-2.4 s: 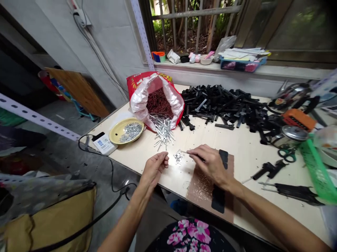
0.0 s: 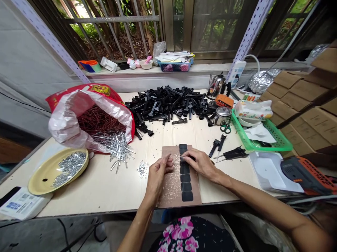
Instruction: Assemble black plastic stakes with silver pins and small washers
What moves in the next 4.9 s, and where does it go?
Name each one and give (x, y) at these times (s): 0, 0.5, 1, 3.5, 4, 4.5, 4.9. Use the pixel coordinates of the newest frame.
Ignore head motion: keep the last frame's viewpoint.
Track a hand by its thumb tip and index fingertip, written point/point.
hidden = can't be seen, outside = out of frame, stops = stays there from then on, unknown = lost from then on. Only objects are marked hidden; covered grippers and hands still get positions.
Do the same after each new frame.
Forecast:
black plastic stake with silver pin: (194, 159) (203, 163) (198, 169) hidden hidden hidden hidden
bunch of black plastic stakes: hidden hidden hidden hidden hidden (162, 137) (150, 140)
black plastic stake: (180, 122) (180, 122) (180, 122) (180, 122) (177, 122) (165, 140) hidden
left hand: (167, 158)/(171, 156) (167, 156)/(169, 153) (167, 156)/(167, 153) (167, 157)/(170, 158) (169, 156)/(171, 153) (160, 140)/(161, 135) (154, 132)/(157, 133)
right hand: (185, 157)/(182, 157) (192, 163)/(193, 160) (190, 168)/(190, 172) unknown

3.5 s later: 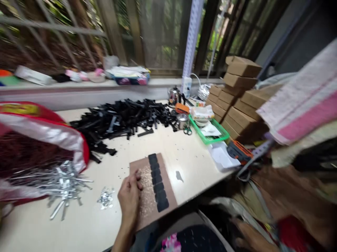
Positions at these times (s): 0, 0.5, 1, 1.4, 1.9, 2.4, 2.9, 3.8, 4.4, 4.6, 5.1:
bunch of black plastic stakes: hidden hidden (126, 154) (110, 162) (103, 162) (90, 164) (85, 168) (82, 180) outside outside (36, 234)
black plastic stake: (145, 132) (138, 134) (125, 154) hidden hidden hidden hidden hidden hidden hidden hidden
left hand: (133, 174)/(137, 175) (135, 172)/(138, 168) (123, 159)/(123, 152) (114, 152)/(119, 152) (106, 158)/(104, 151) (101, 155)/(101, 157) (99, 157)/(94, 160) (100, 172)/(92, 166) (49, 227)/(41, 225) (53, 228)/(37, 227) (66, 218)/(50, 214)

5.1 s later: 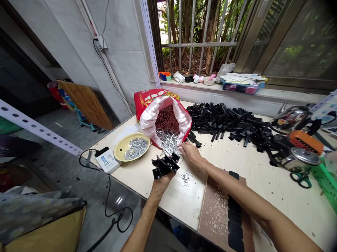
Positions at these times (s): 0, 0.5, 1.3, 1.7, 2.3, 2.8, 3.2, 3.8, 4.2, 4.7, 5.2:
bunch of black plastic stakes: (165, 165) (154, 161) (171, 159) (177, 160) (179, 160) (174, 158) (178, 158) (179, 156) (174, 156) (176, 153) (174, 153)
left hand: (177, 169)/(171, 159) (167, 161)/(164, 158) (184, 163)/(181, 160) (189, 167)/(186, 163) (191, 167)/(187, 162) (187, 164)/(185, 161) (182, 166)/(179, 165) (186, 165)/(183, 162) (187, 162)/(183, 156) (188, 160)/(184, 157) (186, 158)/(182, 152)
right hand: (182, 149)/(180, 149) (189, 151)/(188, 152) (199, 148)/(195, 148) (199, 145)/(196, 132) (199, 145)/(193, 141) (206, 150)/(204, 153) (202, 143)/(198, 143) (190, 148)/(188, 144) (196, 155)/(195, 157) (200, 138)/(198, 139) (192, 149)/(195, 154)

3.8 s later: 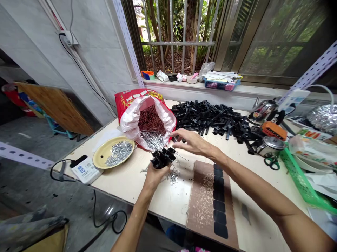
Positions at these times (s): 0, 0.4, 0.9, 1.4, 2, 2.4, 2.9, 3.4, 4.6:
bunch of black plastic stakes: (163, 157) (158, 157) (160, 154) (158, 155) (169, 156) (167, 156) (159, 153) (159, 149) (179, 137)
silver pin: hidden hidden hidden hidden hidden hidden (174, 150) (164, 146) hidden
left hand: (171, 165)/(168, 162) (171, 162)/(167, 157) (172, 160)/(169, 158) (170, 159)/(166, 153) (175, 164)/(172, 163) (170, 164)/(167, 162) (163, 159)/(159, 161) (165, 158)/(162, 155) (181, 143)/(178, 142)
right hand: (172, 148)/(171, 144) (182, 154)/(182, 156) (181, 137)/(180, 138) (177, 149)/(181, 153) (174, 131)/(174, 118) (161, 144)/(157, 136) (178, 145)/(178, 148) (176, 137)/(171, 137) (179, 134)/(178, 129)

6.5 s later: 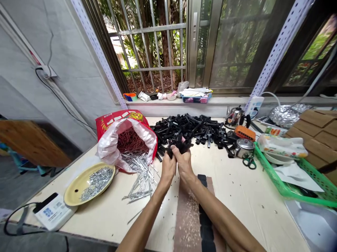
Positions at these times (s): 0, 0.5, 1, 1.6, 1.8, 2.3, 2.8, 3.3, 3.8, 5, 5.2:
bunch of black plastic stakes: (177, 147) (177, 151) (154, 162) (194, 211) (215, 188) (211, 191) (202, 191) (193, 191) (194, 191) (200, 192) (200, 192)
left hand: (177, 150)/(177, 147) (185, 151)/(181, 147) (164, 155)/(165, 161) (199, 208)/(200, 198) (163, 195)/(167, 188) (160, 188)/(161, 187) (165, 184)/(165, 185) (169, 185)/(167, 184) (171, 185)/(169, 184) (176, 187)/(175, 184) (177, 187)/(176, 184)
right hand: (175, 148)/(181, 138) (201, 148)/(200, 152) (205, 160)/(223, 156) (189, 180)/(188, 180) (215, 168)/(212, 164) (205, 187)/(201, 182) (189, 187)/(184, 183) (178, 187)/(171, 183) (179, 188)/(173, 183) (183, 189)/(181, 188) (184, 188)/(182, 189)

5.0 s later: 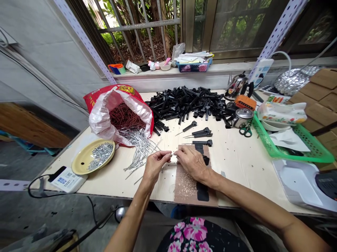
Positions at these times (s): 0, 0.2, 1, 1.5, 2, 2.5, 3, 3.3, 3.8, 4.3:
bunch of black plastic stakes: (194, 157) (194, 157) (196, 156) (199, 159) (208, 160) (211, 159) (223, 176) (224, 171) (242, 162) (257, 160)
left hand: (171, 155)/(171, 153) (172, 155)/(171, 153) (173, 155)/(172, 153) (176, 156)/(176, 154) (183, 156)/(183, 154) (185, 155)/(185, 154) (184, 156)/(185, 150) (185, 157)/(185, 150) (184, 158)/(185, 151) (158, 155)/(158, 154)
right hand: (178, 156)/(176, 156) (179, 155)/(178, 156) (179, 156)/(179, 157) (184, 156)/(184, 159) (191, 157)/(190, 158) (196, 157)/(193, 156) (205, 171)/(202, 176) (208, 170)/(206, 173) (226, 165)/(224, 166) (190, 141)/(192, 144)

